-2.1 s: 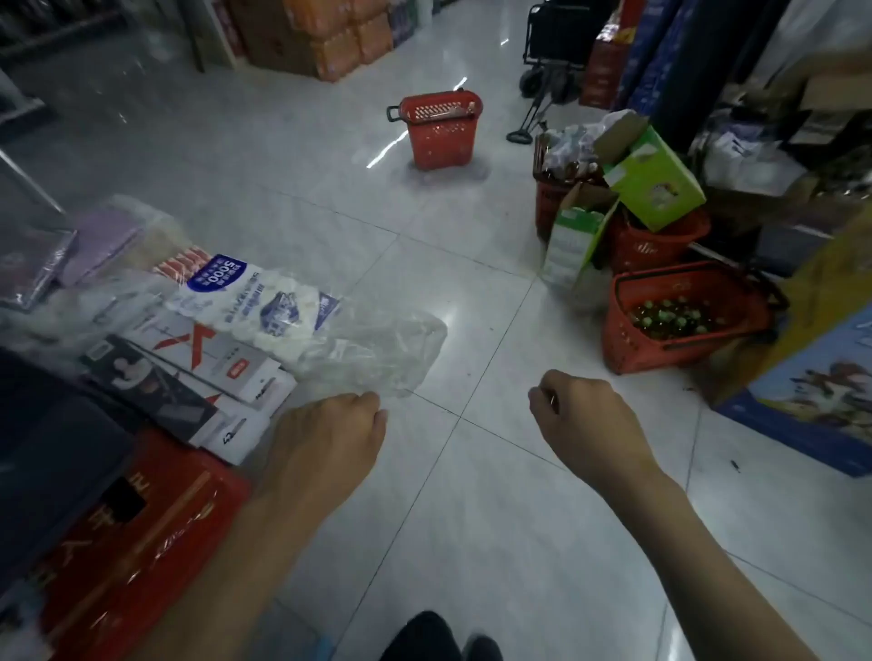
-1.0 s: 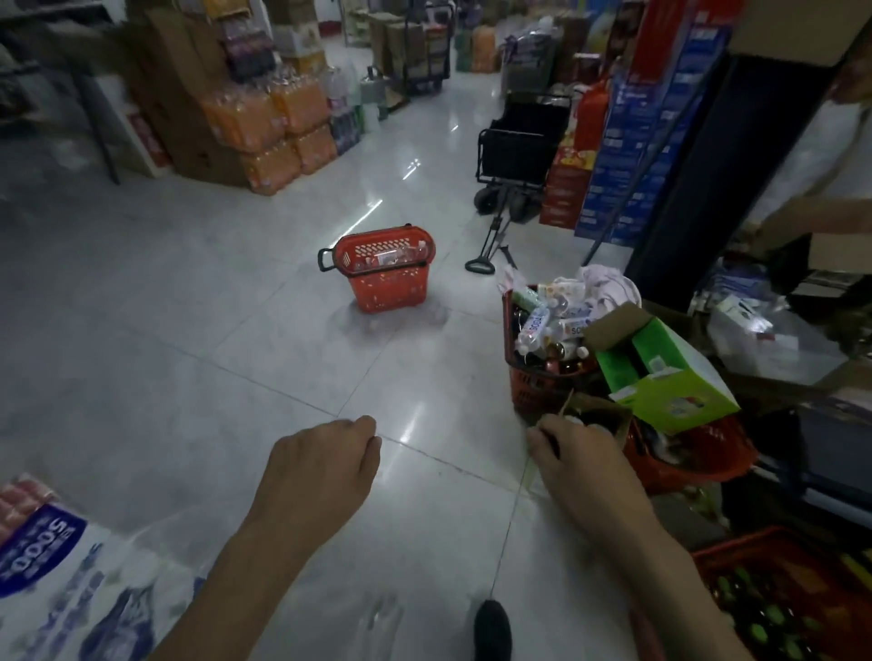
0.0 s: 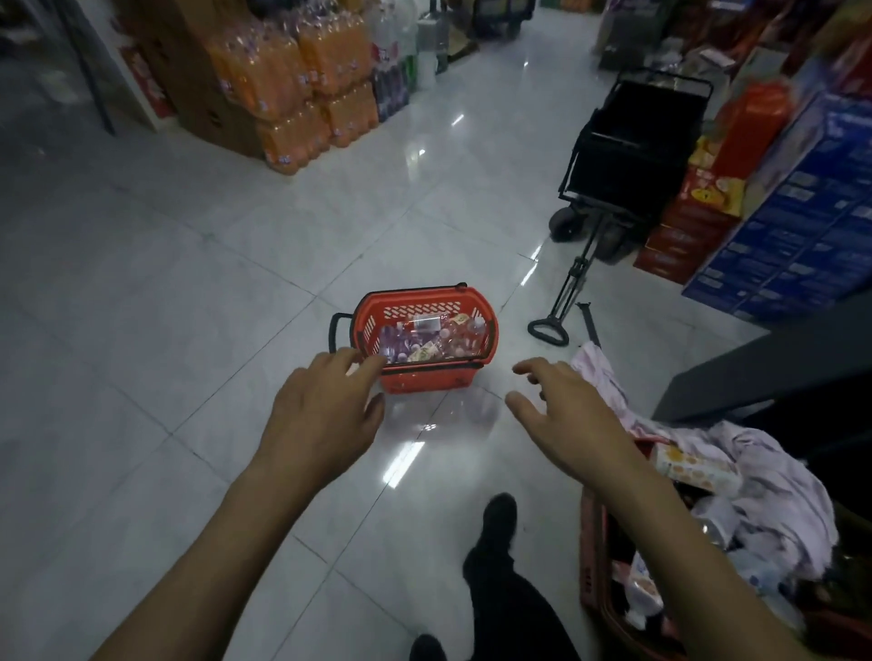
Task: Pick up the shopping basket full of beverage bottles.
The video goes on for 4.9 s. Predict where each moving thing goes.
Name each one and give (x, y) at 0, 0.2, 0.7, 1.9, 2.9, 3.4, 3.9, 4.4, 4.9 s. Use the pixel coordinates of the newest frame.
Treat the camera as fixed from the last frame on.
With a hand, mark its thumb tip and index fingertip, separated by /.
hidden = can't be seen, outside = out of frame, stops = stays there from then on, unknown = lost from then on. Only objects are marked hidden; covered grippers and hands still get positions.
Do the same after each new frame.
red shopping basket: (425, 337) (425, 337) (425, 342) (427, 388) (331, 521) outside outside outside outside
left hand: (385, 397)/(381, 358) (400, 307)/(396, 284) (385, 260)/(380, 261) (338, 273)/(320, 278) outside outside unknown
right hand: (507, 391)/(510, 365) (490, 306)/(495, 300) (465, 266)/(466, 274) (481, 244)/(488, 254) (262, 362)/(259, 348) outside unknown

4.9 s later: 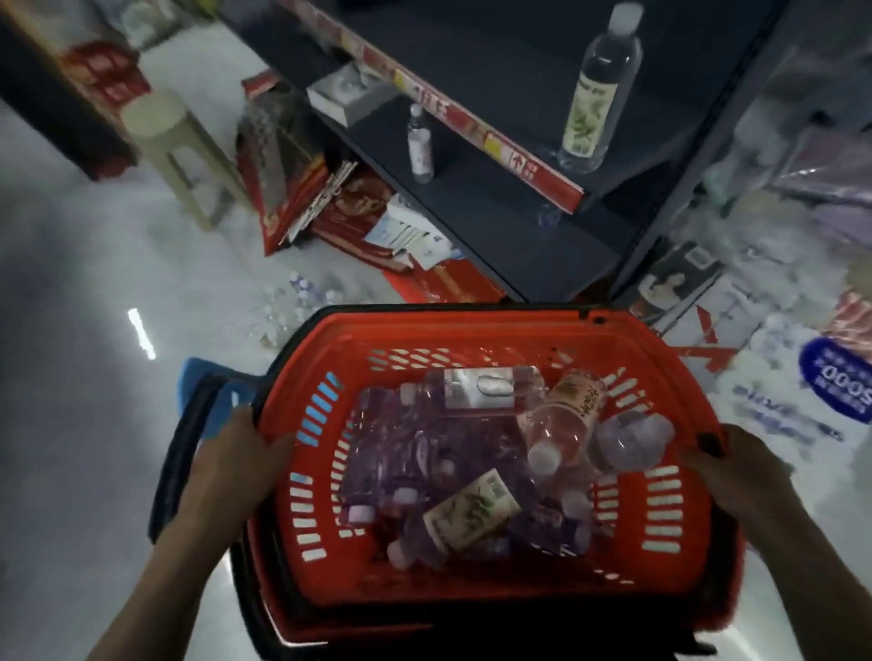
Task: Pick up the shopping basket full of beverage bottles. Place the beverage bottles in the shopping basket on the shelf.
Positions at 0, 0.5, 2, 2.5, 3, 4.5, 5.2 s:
red shopping basket: (490, 477) (457, 350) (406, 384) (420, 383) (397, 365) stops
honeysuckle water bottle with cream label: (469, 512) (469, 512) (469, 512) (469, 512) (469, 512) (401, 339) (399, 340)
honeysuckle water bottle with cream label: (565, 418) (565, 418) (565, 418) (565, 418) (565, 418) (489, 408) (470, 404)
left hand: (301, 428)/(274, 421) (378, 232)/(373, 212) (410, 312)/(416, 301) unknown
right hand: (659, 440)/(673, 449) (593, 481)/(602, 492) (417, 465)/(421, 479) (446, 446)/(447, 454) (435, 432)/(437, 442) (415, 351)/(433, 361) (396, 357)/(421, 358)

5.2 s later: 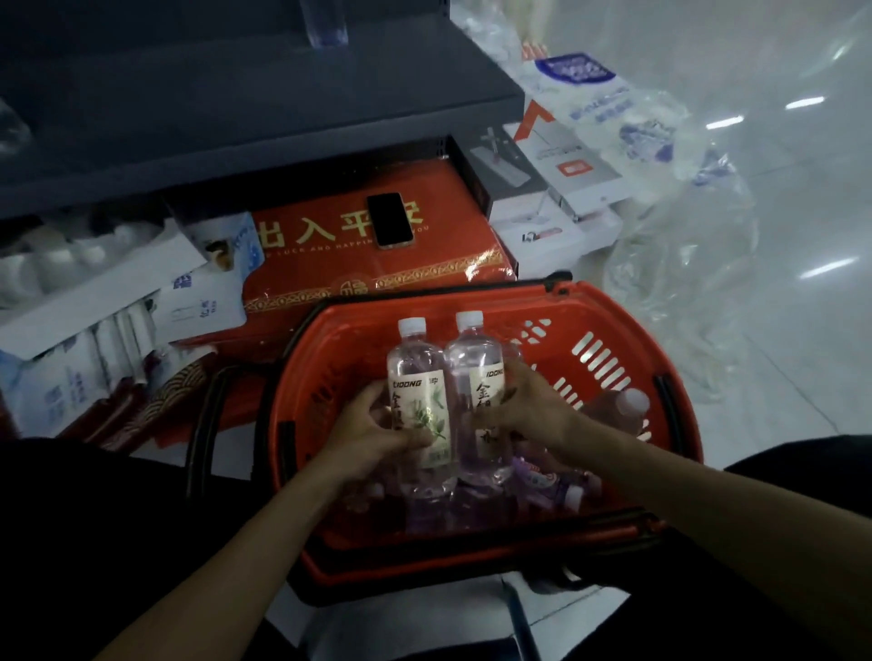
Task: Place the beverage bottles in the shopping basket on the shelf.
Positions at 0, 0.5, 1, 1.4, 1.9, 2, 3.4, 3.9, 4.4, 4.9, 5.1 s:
honeysuckle water bottle with cream label: (421, 412) (304, 53) hidden hidden hidden hidden hidden hidden hidden hidden hidden
honeysuckle water bottle with cream label: (478, 399) (447, 47) hidden hidden hidden hidden hidden hidden hidden hidden hidden
honeysuckle water bottle with cream label: (473, 371) (473, 371) (473, 371) (473, 371) (473, 371) (473, 371) (473, 371) (473, 371) (434, 391) (424, 426) (426, 433)
left hand: (433, 441)/(406, 381) (325, 109)/outside unknown
right hand: (470, 425)/(479, 373) (402, 81)/outside unknown

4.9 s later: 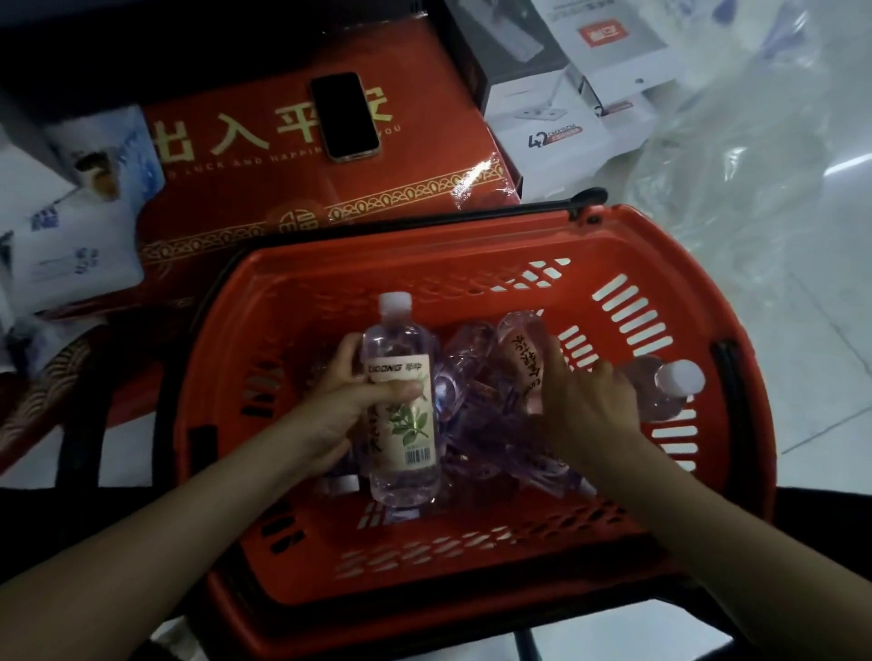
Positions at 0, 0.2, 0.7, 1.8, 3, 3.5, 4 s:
honeysuckle water bottle with cream label: (401, 406) (403, 417) (409, 421) (300, 318) hidden hidden hidden
honeysuckle water bottle with cream label: (529, 361) (526, 359) (486, 384) (449, 274) hidden hidden hidden
left hand: (420, 398)/(398, 341) (424, 402)/(407, 346) (426, 422)/(412, 366) (180, 164)/(315, 197) unknown
right hand: (534, 411)/(553, 334) (530, 403)/(535, 333) (490, 372)/(478, 302) (442, 230)/(421, 208) unknown

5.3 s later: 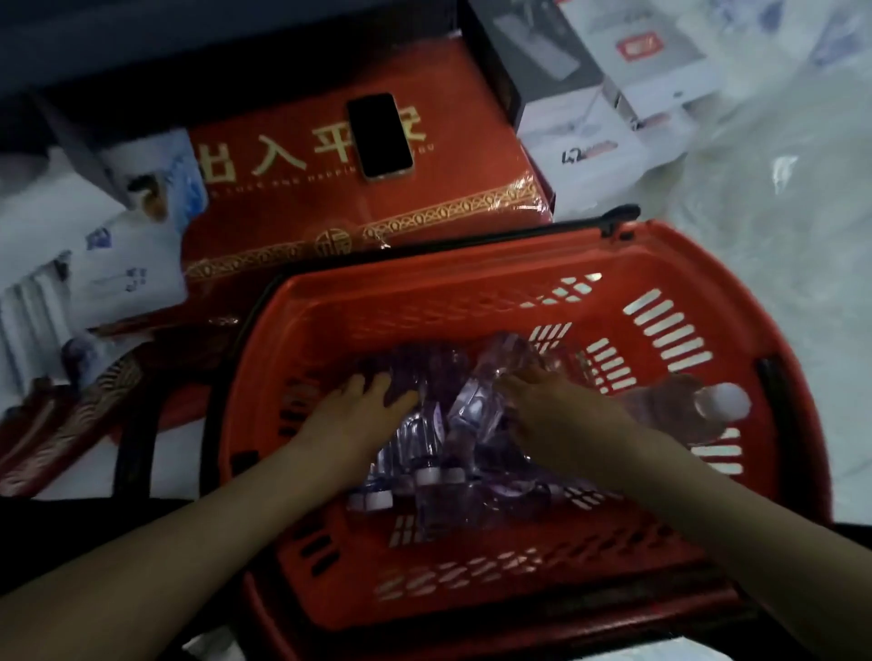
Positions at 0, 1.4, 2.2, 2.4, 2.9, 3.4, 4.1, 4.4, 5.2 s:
purple-tinted Ganten water bottle: (406, 429) (453, 423) (445, 426) (462, 391) (460, 350) (177, 266) hidden hidden outside
purple-tinted Ganten water bottle: (488, 395) (510, 417) (506, 417) (524, 400) (535, 333) (468, 233) hidden hidden outside
left hand: (365, 441)/(418, 380) (455, 438)/(459, 388) (454, 435)/(456, 412) (474, 402)/(464, 374) (478, 361)/(469, 315) (294, 285)/(296, 174) unknown
right hand: (514, 427)/(490, 373) (501, 431)/(470, 386) (512, 435)/(487, 413) (536, 404)/(512, 394) (519, 309)/(494, 326) (399, 248)/(396, 195) unknown

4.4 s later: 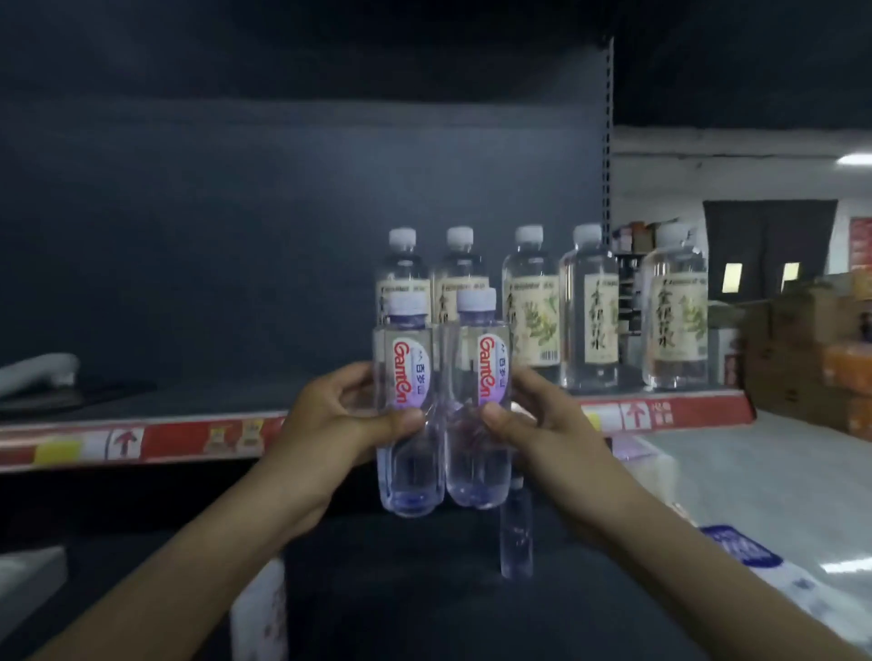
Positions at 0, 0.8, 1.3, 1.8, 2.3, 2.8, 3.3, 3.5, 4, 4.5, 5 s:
purple-tinted Ganten water bottle: (409, 406) (481, 625) (457, 607) (457, 605) (457, 605) outside stops
purple-tinted Ganten water bottle: (478, 401) (521, 620) (497, 607) stops
purple-tinted Ganten water bottle: (516, 529) (516, 529) (516, 529) (538, 550) (538, 569) outside stops
left hand: (425, 428)/(417, 377) (489, 660)/(481, 607) outside/(438, 599) outside/(450, 623) (467, 659)/(450, 623) outside outside outside outside outside outside
right hand: (483, 412)/(472, 371) (531, 640)/(521, 596) (524, 577)/(547, 554) (535, 595)/(527, 582) (557, 633)/(546, 586) outside outside outside outside outside outside

